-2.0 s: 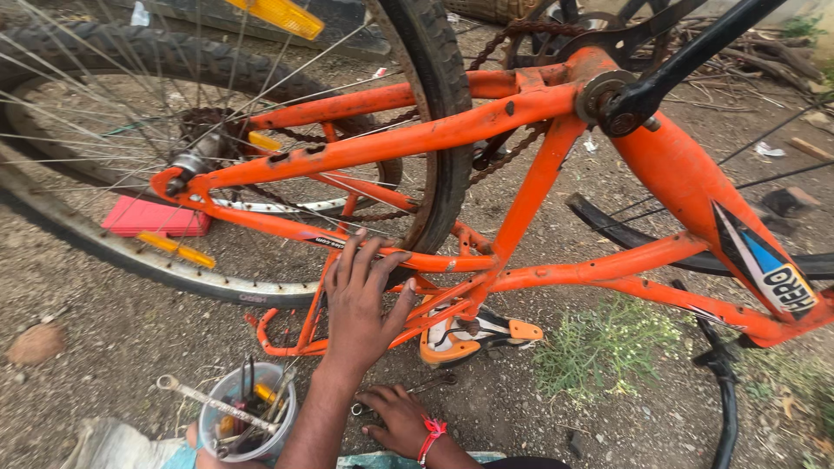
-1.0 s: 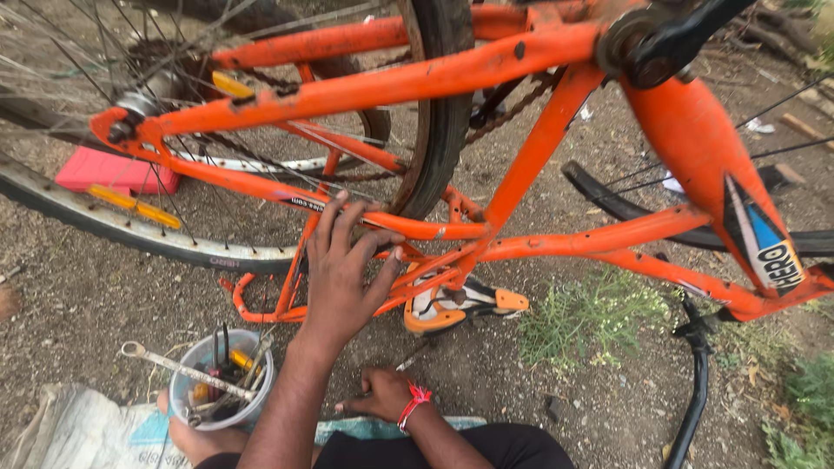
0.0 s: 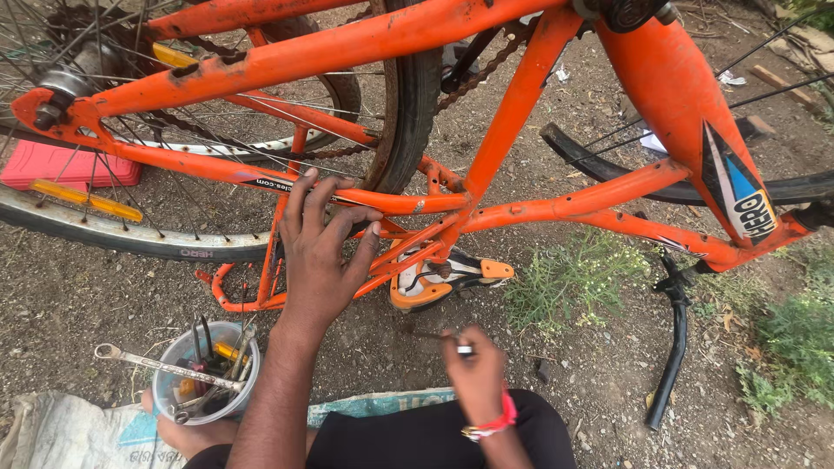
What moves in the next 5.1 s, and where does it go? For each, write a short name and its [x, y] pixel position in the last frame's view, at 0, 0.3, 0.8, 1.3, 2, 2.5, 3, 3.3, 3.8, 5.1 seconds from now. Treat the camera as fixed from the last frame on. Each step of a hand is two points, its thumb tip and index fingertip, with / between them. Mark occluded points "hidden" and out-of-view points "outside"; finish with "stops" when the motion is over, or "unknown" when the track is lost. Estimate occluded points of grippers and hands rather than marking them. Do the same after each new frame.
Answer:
steel ring spanner: [438, 337] [515, 319] [494, 303] [490, 295] [488, 292] [484, 291] [484, 294] [489, 294] [487, 290] [492, 277]
left hand: [373, 228]/[370, 221] [375, 232]/[370, 224] [371, 229]/[366, 222] [368, 228]/[361, 220] [429, 293]/[425, 277] [434, 282]/[432, 282] [431, 285]/[427, 282] [433, 289]/[426, 276] [436, 294]/[426, 277] [441, 294]/[427, 275]
right hand: [447, 336]/[460, 354] [552, 315]/[556, 339] [542, 313]/[542, 314] [541, 294]/[542, 301] [549, 295]/[531, 307] [568, 293]/[551, 288] [566, 283]/[556, 311] [554, 286]/[557, 308] [551, 284]/[555, 307] [569, 254]/[563, 279]

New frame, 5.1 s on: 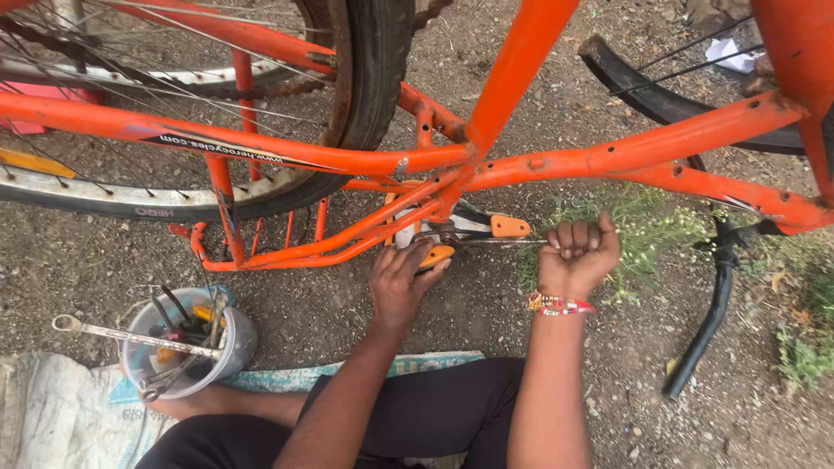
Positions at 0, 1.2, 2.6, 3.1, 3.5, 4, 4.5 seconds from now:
left hand: [446, 263]/[429, 242] [446, 264]/[427, 242] [447, 261]/[425, 243] [409, 210]/[394, 203] [373, 201]/[365, 214] [371, 198]/[365, 218] [388, 208]/[369, 212]
right hand: [606, 218]/[596, 249] [606, 224]/[591, 249] [541, 216]/[554, 243] [566, 221]/[548, 239] [592, 243]/[576, 244] [598, 215]/[587, 228] [575, 248]/[552, 242]

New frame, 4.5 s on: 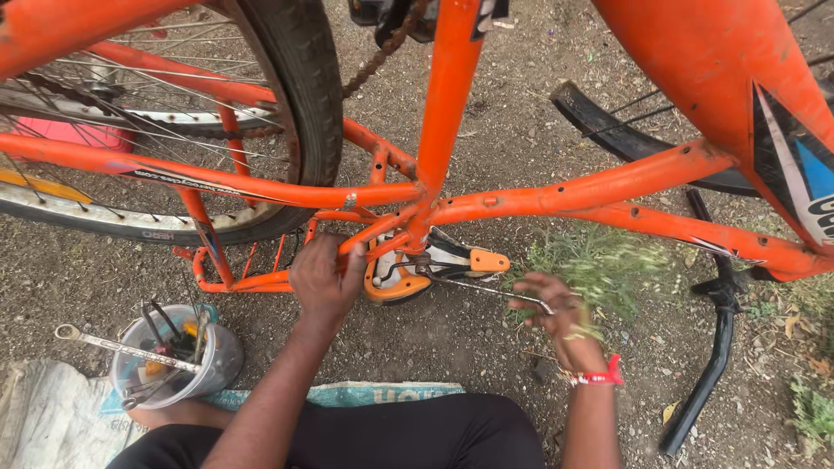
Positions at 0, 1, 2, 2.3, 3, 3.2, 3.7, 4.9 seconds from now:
left hand: [359, 244]/[344, 247] [416, 280]/[371, 228] [421, 280]/[375, 228] [422, 279]/[376, 227] [418, 279]/[372, 225] [420, 285]/[374, 233] [420, 284]/[377, 231] [423, 285]/[382, 231]
right hand: [546, 288]/[529, 282] [587, 278]/[552, 267] [587, 267]/[581, 292] [570, 304]/[563, 301] [577, 304]/[569, 304] [590, 273]/[587, 278] [589, 282]/[584, 287] [600, 254]/[595, 281]

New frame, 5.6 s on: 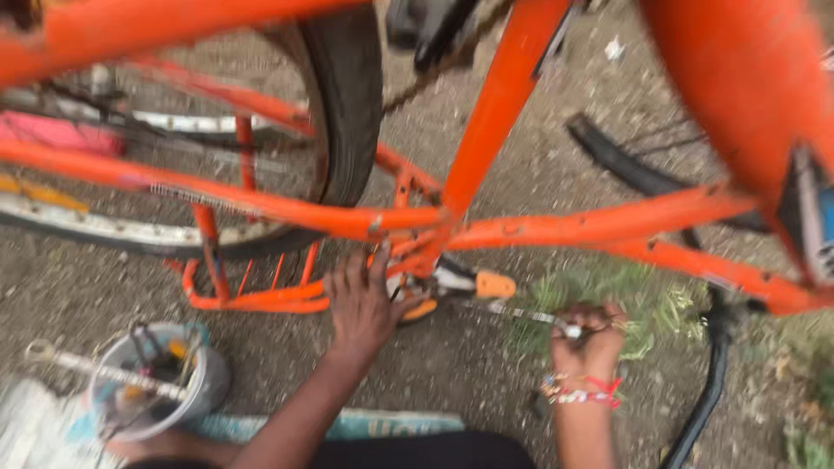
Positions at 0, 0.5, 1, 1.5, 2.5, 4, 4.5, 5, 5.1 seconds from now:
steel ring spanner: [506, 310] [493, 309] [484, 309] [487, 312] [484, 318] [502, 318] [500, 324] [491, 305] [443, 286]
left hand: [424, 297]/[383, 244] [404, 302]/[375, 254] [367, 298]/[341, 280] [356, 292]/[346, 272] [356, 293]/[348, 268] [373, 296]/[340, 280] [370, 292]/[326, 298] stops
right hand: [611, 296]/[602, 320] [519, 320]/[534, 315] [526, 324]/[529, 326] [502, 324]/[535, 328] [501, 322]/[520, 333] [546, 297]/[520, 313] [614, 298]/[597, 341] [572, 289]/[560, 323] [483, 286]/[481, 314]

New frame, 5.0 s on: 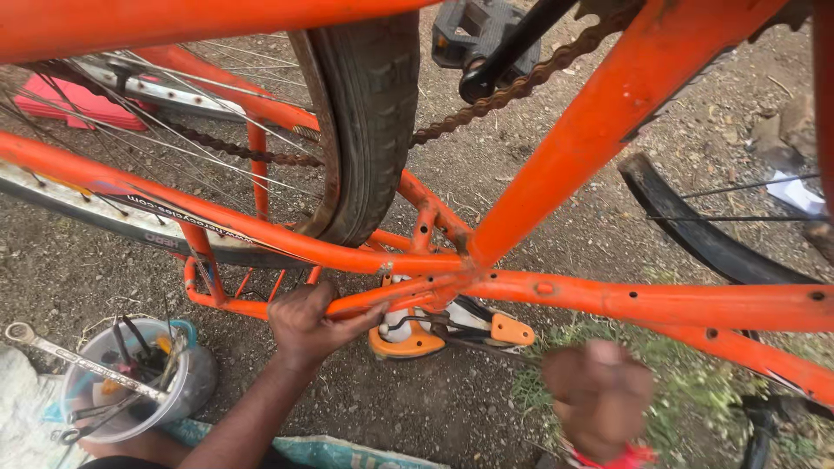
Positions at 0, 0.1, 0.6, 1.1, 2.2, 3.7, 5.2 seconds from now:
steel ring spanner: [515, 350] [467, 326] [355, 327] [356, 329] [332, 384] [430, 361] [462, 357]
left hand: [382, 301]/[332, 309] [380, 302]/[329, 309] [320, 266]/[323, 298] [315, 261]/[325, 293] [288, 348]/[289, 324] [375, 403]/[396, 388] [331, 330]/[307, 319]
right hand: [612, 355]/[591, 390] [513, 337]/[505, 366] [229, 363]/[243, 357] [219, 351]/[253, 342] [308, 390]/[320, 373] [444, 363]/[427, 340] [474, 376]/[478, 360]

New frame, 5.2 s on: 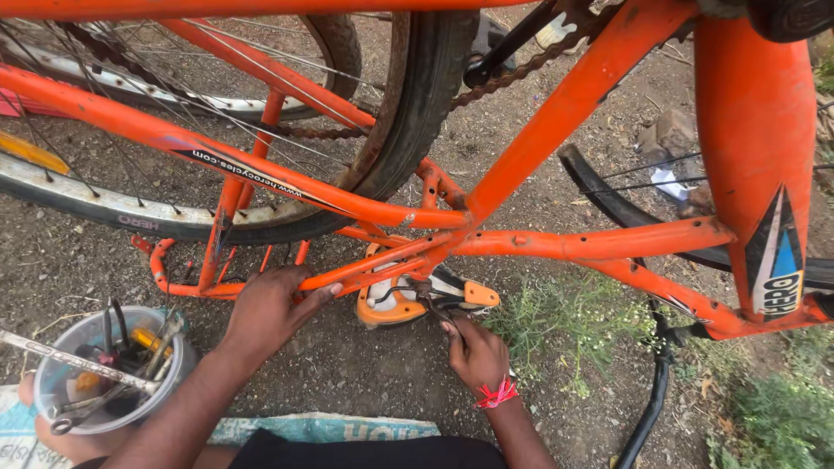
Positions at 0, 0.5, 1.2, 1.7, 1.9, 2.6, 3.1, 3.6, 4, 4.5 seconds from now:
steel ring spanner: [440, 317] [446, 322] [474, 313] [433, 282] [383, 297] [366, 299] [364, 294] [351, 305] stops
left hand: [334, 296]/[307, 292] [333, 297]/[304, 297] [328, 280]/[302, 297] [322, 281]/[304, 294] [319, 277]/[308, 296] [314, 272]/[301, 301] [316, 296]/[332, 269] [322, 318]/[319, 275] [318, 314]/[300, 263] [311, 309]/[294, 260]
right hand: [453, 331]/[454, 318] [448, 333]/[456, 341] [507, 333]/[523, 331] [428, 277]/[423, 269] [294, 302]/[331, 291] [389, 309]/[383, 293] [385, 299]/[377, 293] [365, 300]/[358, 305] [363, 304]/[356, 305] [371, 300]/[360, 302]

